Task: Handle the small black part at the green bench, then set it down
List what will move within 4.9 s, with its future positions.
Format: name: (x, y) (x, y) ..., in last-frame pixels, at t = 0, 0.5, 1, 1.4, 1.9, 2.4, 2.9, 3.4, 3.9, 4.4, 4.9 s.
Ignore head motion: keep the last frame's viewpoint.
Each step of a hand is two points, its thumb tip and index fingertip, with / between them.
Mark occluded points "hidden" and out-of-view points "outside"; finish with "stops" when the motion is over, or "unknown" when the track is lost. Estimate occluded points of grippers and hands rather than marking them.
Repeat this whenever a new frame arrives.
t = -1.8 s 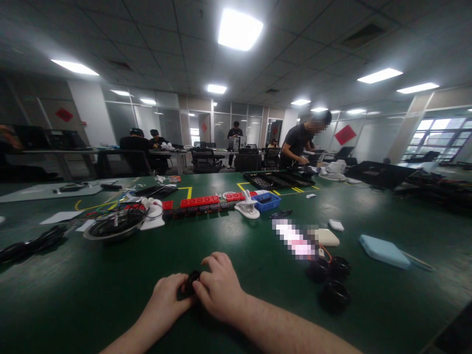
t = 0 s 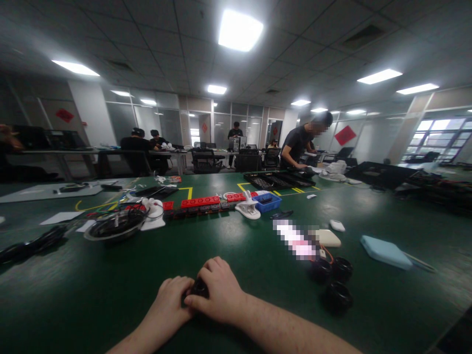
small black round part: (197, 289) (196, 291) (191, 300) (188, 294) (188, 291) (196, 287) (196, 288) (192, 295) (191, 292) (192, 287) (192, 287)
left hand: (196, 299)/(195, 300) (195, 301)/(195, 301) (193, 302)/(195, 300) (189, 299)/(195, 295) (184, 302)/(193, 290) (192, 300)/(192, 298) (194, 299)/(194, 296) (190, 298)/(195, 296) (186, 301)/(191, 295) (189, 298)/(185, 299) (196, 299)/(187, 301)
right hand: (186, 304)/(201, 285) (184, 308)/(197, 289) (177, 325)/(189, 295) (184, 307)/(189, 304) (190, 307)/(191, 306) (193, 296)/(199, 280) (193, 296)/(197, 281) (182, 311)/(187, 288) (185, 311)/(191, 299) (193, 297)/(197, 295) (193, 290)/(203, 284)

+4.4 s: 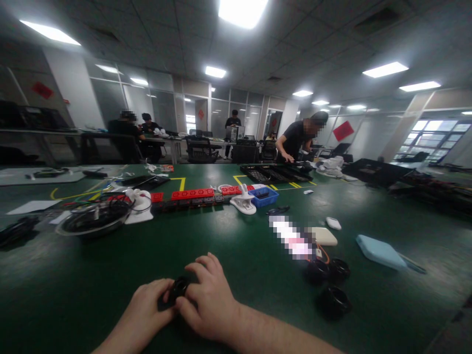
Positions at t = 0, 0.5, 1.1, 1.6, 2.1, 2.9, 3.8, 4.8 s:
left hand: (175, 301)/(171, 303) (183, 303)/(173, 305) (179, 306)/(179, 301) (175, 308)/(178, 306) (176, 312)/(178, 309) (176, 308)/(180, 302) (169, 304)/(173, 301) (173, 298)/(171, 299)
right hand: (179, 304)/(184, 300) (179, 296)/(191, 287) (173, 302)/(187, 284) (168, 318)/(184, 290) (174, 312)/(181, 294) (177, 306)/(180, 289) (170, 317)/(175, 306) (176, 303)/(184, 294)

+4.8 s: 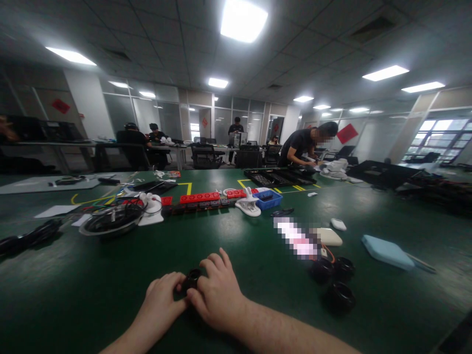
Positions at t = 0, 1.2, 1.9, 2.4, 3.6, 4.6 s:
small black round part: (190, 281) (194, 287) (189, 296) (188, 299) (185, 298) (190, 282)
left hand: (185, 293)/(183, 294) (188, 303)/(189, 298) (186, 302)/(192, 297) (183, 302)/(189, 301) (189, 303)/(193, 296) (186, 295)/(184, 296)
right hand: (189, 295)/(195, 288) (187, 295)/(198, 283) (179, 314)/(188, 292) (180, 314)/(185, 297) (189, 297)/(187, 291) (192, 292)/(194, 290)

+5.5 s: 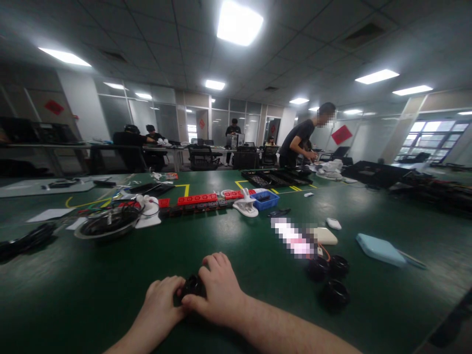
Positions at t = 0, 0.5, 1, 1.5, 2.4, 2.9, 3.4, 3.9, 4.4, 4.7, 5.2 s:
small black round part: (192, 288) (192, 288) (193, 291) (191, 293) (192, 292) (192, 292) (189, 299) (190, 291) (187, 287) (188, 288) (191, 291)
right hand: (183, 303)/(200, 282) (180, 307)/(197, 282) (179, 305)/(196, 286) (186, 302)/(193, 289) (187, 302)/(192, 281) (186, 304)/(190, 288) (180, 318)/(185, 303) (187, 310)/(188, 308) (195, 290)/(198, 293) (189, 291)/(200, 285) (182, 310)/(197, 285)

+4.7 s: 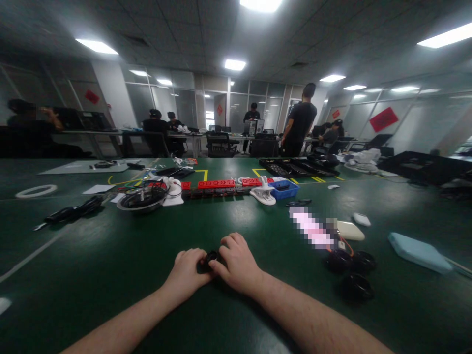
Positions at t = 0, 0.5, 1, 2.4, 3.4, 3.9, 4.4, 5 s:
left hand: (214, 269)/(207, 267) (209, 273)/(207, 268) (211, 273)/(210, 270) (213, 274)/(212, 270) (211, 274)/(212, 270) (208, 273)/(210, 272) (204, 270)/(207, 266) (210, 268)/(206, 267)
right hand: (210, 263)/(220, 260) (204, 278)/(217, 259) (201, 278)/(213, 262) (209, 269)/(208, 259) (204, 277)/(206, 265) (203, 280)/(205, 270) (203, 280)/(208, 275) (211, 267)/(214, 269)

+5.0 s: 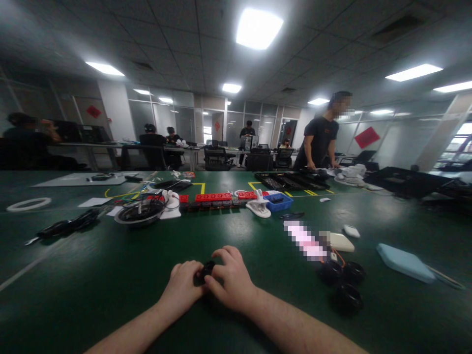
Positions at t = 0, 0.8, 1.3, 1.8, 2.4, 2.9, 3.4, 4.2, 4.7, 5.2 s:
small black round part: (205, 272) (205, 274) (208, 274) (208, 275) (210, 281) (207, 285) (203, 282) (207, 279) (206, 281) (205, 274)
left hand: (207, 281)/(203, 281) (212, 282)/(205, 280) (207, 284)/(204, 280) (209, 283)/(205, 284) (209, 292)/(207, 288) (206, 292)/(207, 289) (209, 289)/(209, 287) (201, 287)/(207, 283) (200, 286)/(205, 283) (201, 284)/(202, 281)
right hand: (208, 278)/(211, 281) (209, 273)/(216, 271) (205, 280)/(215, 269) (210, 278)/(215, 271) (200, 290)/(211, 277) (199, 298)/(204, 284) (209, 284)/(203, 282) (208, 286)/(206, 276) (205, 293)/(203, 281) (206, 288)/(210, 286)

